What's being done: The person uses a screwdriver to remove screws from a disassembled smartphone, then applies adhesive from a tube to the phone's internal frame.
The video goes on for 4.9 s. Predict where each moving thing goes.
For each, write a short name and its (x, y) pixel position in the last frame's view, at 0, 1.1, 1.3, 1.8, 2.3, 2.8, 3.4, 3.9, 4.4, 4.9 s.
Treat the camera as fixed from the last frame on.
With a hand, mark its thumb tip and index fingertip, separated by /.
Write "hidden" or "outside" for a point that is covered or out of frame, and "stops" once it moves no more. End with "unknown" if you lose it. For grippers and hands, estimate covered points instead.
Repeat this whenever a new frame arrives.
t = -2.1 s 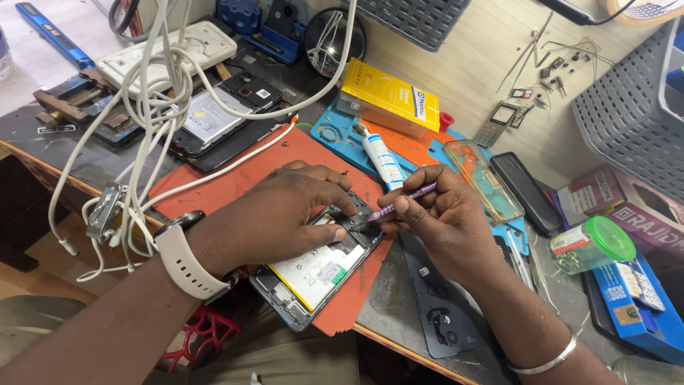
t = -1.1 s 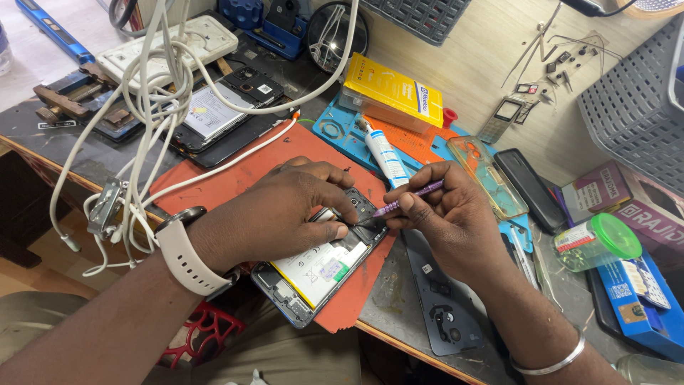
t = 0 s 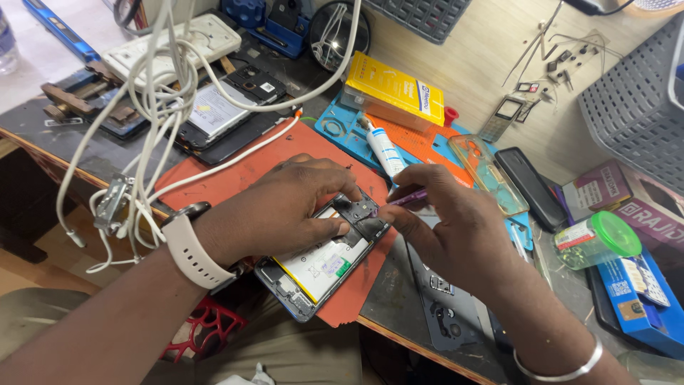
purple precision screwdriver: (404, 200) (399, 191) (394, 191) (458, 199) (473, 224) (473, 223) (447, 196) (432, 192) stops
left hand: (342, 235)/(352, 204) (346, 232)/(352, 157) (345, 236)/(348, 153) (339, 229)/(346, 148) (348, 230)/(347, 147) (348, 232)/(347, 150) (344, 232)/(362, 155) (341, 240)/(365, 160) stops
right hand: (385, 216)/(405, 185) (370, 203)/(388, 183) (362, 208)/(378, 184) (441, 213)/(446, 171) (459, 242)/(452, 203) (459, 244)/(452, 203) (440, 202)/(448, 168) (424, 195)/(435, 168) (426, 197)/(435, 169) (415, 202)/(427, 170)

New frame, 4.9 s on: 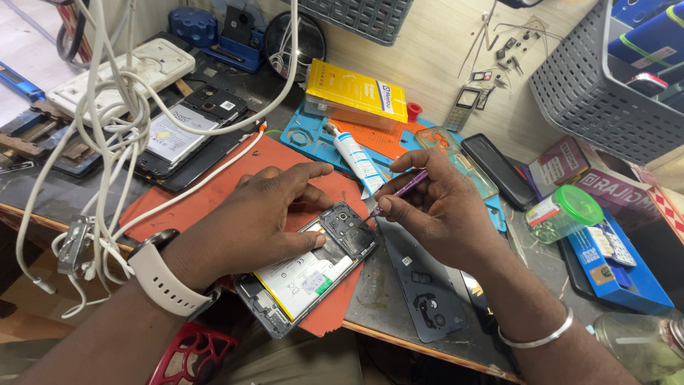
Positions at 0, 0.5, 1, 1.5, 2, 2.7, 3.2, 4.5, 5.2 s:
purple precision screwdriver: (400, 191) (392, 192) (389, 194) (388, 192) (432, 215) (426, 227) (426, 197) (414, 200) (407, 208)
right hand: (383, 203)/(392, 170) (367, 206)/(381, 179) (366, 203)/(374, 186) (368, 209)/(375, 179) (422, 228)/(419, 198) (413, 248)/(410, 221) (414, 203)/(420, 181) (397, 207)/(406, 187) (389, 215)/(390, 197)

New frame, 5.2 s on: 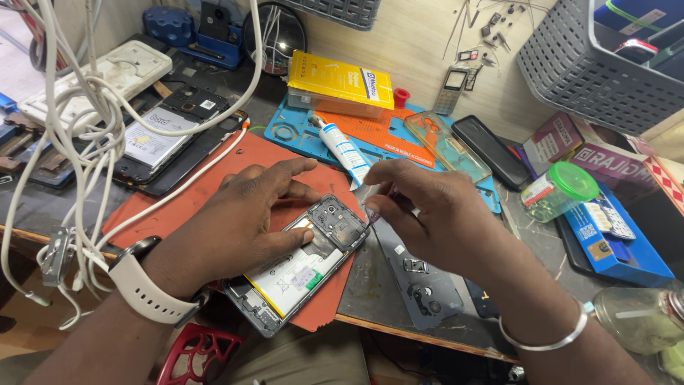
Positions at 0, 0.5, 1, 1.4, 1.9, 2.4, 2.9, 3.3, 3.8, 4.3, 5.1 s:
purple precision screwdriver: (391, 196) (395, 193) (396, 196) (390, 193) (431, 203) (426, 206) (389, 174) (382, 179) (384, 179) (383, 181) (379, 183)
right hand: (373, 204)/(374, 185) (375, 203)/(374, 186) (367, 219)/(383, 192) (375, 216)/(371, 180) (421, 220)/(412, 183) (417, 227)/(406, 190) (388, 174)/(391, 153) (378, 179)/(382, 158) (381, 179)/(386, 160) (376, 184)/(383, 161) (367, 197)/(374, 167)

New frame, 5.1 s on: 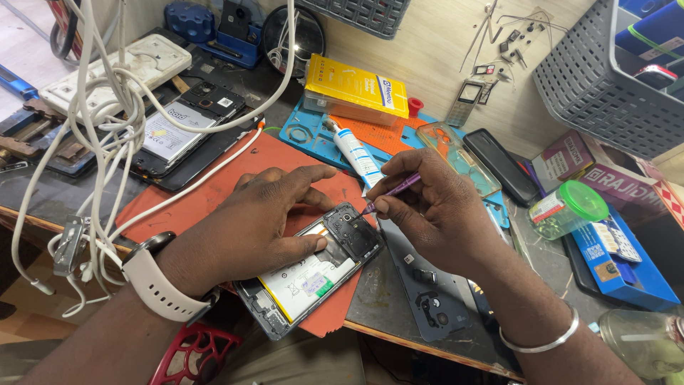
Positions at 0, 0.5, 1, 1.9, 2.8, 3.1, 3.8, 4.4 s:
purple precision screwdriver: (393, 191) (394, 191) (380, 190) (375, 193) (440, 185) (462, 201) (460, 227) (457, 236)
opened smartphone with exposed yellow-edged battery: (308, 271) (308, 270) (308, 271) (308, 272) (324, 259) (320, 263) (302, 241) (315, 246)
left hand: (318, 252)/(336, 170) (318, 250)/(339, 168) (317, 250)/(336, 168) (318, 252)/(336, 172) (335, 279)/(309, 194) (331, 290)/(302, 225) (287, 229)/(217, 164) (318, 338)/(331, 272)
right hand: (381, 205)/(389, 176) (374, 210)/(389, 175) (366, 204)/(364, 181) (361, 198)/(363, 183) (422, 204)/(431, 170) (449, 210)/(453, 174) (453, 245)/(446, 208) (451, 256)/(447, 223)

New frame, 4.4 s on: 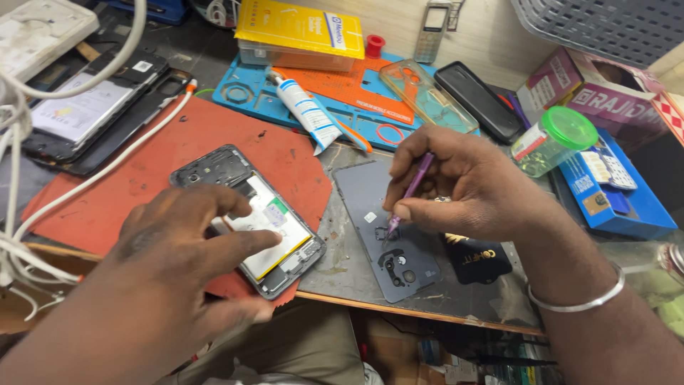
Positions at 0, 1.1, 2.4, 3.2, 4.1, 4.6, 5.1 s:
purple precision screwdriver: (411, 189) (352, 194) (354, 191) (358, 190) (356, 195) (327, 201) (314, 208)
opened smartphone with exposed yellow-edged battery: (250, 219) (240, 207) stops
left hand: (262, 317)/(272, 245) (279, 290)/(271, 248) (281, 289)/(276, 246) (281, 292)/(276, 245) (280, 293)/(275, 248) (276, 297)/(271, 250) (275, 297)/(272, 252)
right hand: (405, 212)/(400, 175) (354, 199)/(358, 179) (354, 190)/(361, 175) (356, 192)/(362, 175) (353, 200)/(361, 179) (304, 229)/(309, 199) (299, 235)/(295, 212)

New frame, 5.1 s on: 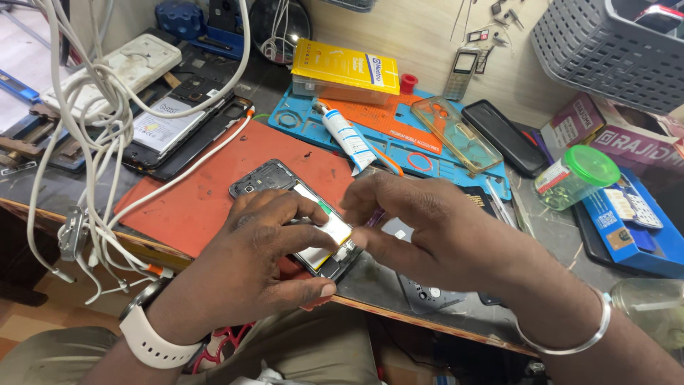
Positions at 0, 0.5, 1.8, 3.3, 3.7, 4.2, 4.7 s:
purple precision screwdriver: (374, 218) (382, 214) (387, 199) (444, 194) (442, 200) (410, 193) (403, 197)
opened smartphone with exposed yellow-edged battery: (302, 217) (305, 217) (303, 217) (318, 219) (318, 219) (305, 214) (303, 217)
left hand: (328, 298)/(327, 257) (329, 298)/(327, 259) (335, 287)/(326, 244) (296, 208)/(275, 218) (301, 219)/(287, 219) (310, 240)/(287, 228) (311, 244)/(287, 233)
right hand: (360, 241)/(357, 221) (365, 242)/(378, 217) (371, 219)/(386, 191) (441, 208)/(437, 182) (434, 214)/(435, 193) (405, 194)/(408, 181) (399, 196)/(400, 185)

